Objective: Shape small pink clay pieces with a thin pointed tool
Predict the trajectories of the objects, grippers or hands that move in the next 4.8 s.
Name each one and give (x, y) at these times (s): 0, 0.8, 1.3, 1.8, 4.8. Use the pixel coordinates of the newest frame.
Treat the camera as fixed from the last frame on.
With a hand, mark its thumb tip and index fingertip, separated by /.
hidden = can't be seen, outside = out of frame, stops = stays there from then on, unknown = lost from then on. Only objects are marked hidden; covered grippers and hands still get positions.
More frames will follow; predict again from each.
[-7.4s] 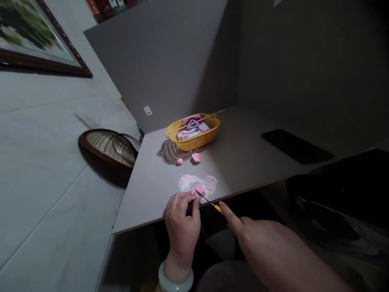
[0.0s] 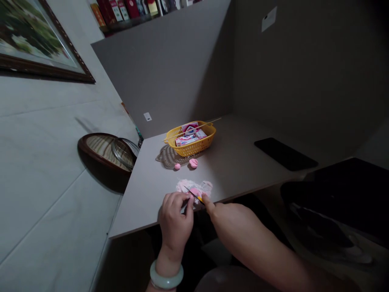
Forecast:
thin pointed tool with yellow handle: (198, 197) (197, 196) (197, 197) (200, 199) (208, 206)
right hand: (222, 215)/(207, 202) (224, 214)/(206, 200) (223, 215)/(206, 200) (224, 221)/(208, 203) (236, 225)/(212, 206)

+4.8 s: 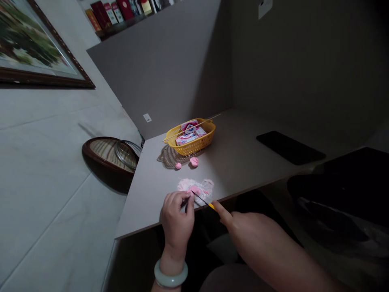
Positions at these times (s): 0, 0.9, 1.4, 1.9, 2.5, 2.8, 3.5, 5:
thin pointed tool with yellow handle: (209, 204) hidden hidden hidden (202, 199) (200, 197) (211, 205) (209, 206)

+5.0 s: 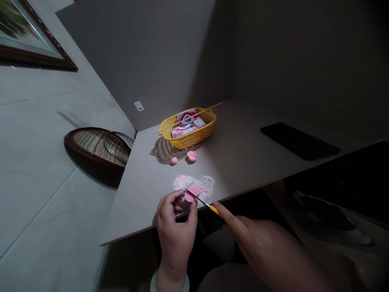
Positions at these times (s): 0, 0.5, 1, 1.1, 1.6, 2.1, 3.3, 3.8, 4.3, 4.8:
thin pointed tool with yellow handle: (210, 207) (217, 206) (216, 213) (216, 213) (221, 207) (219, 212) hidden (212, 205) stops
left hand: (189, 202)/(181, 194) (188, 203)/(178, 196) (184, 201)/(172, 195) (184, 201)/(173, 195) (193, 205)/(193, 204) (193, 205)/(193, 204) (190, 201)/(192, 200) stops
right hand: (250, 234)/(215, 208) (241, 228)/(217, 207) (241, 234)/(217, 211) (241, 233)/(218, 211) (247, 229)/(224, 207) (255, 233)/(224, 213) unknown

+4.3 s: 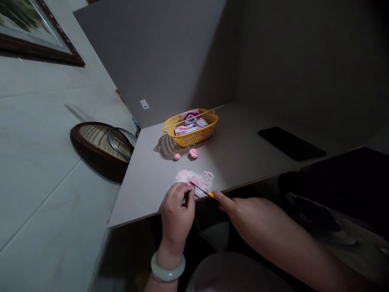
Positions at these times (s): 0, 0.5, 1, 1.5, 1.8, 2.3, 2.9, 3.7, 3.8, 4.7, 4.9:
thin pointed tool with yellow handle: (208, 194) (210, 196) (211, 196) (208, 193) (204, 188) (205, 190) (209, 192) (209, 194) (203, 189) (198, 185) (207, 192)
right hand: (237, 208)/(213, 197) (239, 214)/(217, 197) (239, 212)/(214, 195) (234, 208)/(212, 194) (224, 200)/(207, 188) (224, 203)/(209, 191) (230, 203)/(213, 193) (234, 206)/(213, 194) (227, 203)/(209, 192) (222, 200)/(207, 190) (229, 204)/(210, 194)

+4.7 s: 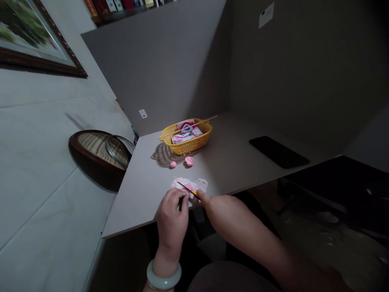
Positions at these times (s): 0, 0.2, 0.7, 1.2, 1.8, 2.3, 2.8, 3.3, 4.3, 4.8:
thin pointed tool with yellow handle: (193, 192) (202, 199) (202, 198) (200, 196) (195, 193) (194, 190) (202, 200) (203, 197) (196, 191) (194, 191)
right hand: (215, 206)/(201, 197) (222, 210)/(205, 201) (223, 210)/(207, 202) (220, 207)/(206, 201) (214, 203)/(204, 198) (210, 202)/(200, 194) (226, 212)/(208, 204) (222, 206)/(208, 203) (214, 207)/(207, 200) (217, 204)/(202, 195)

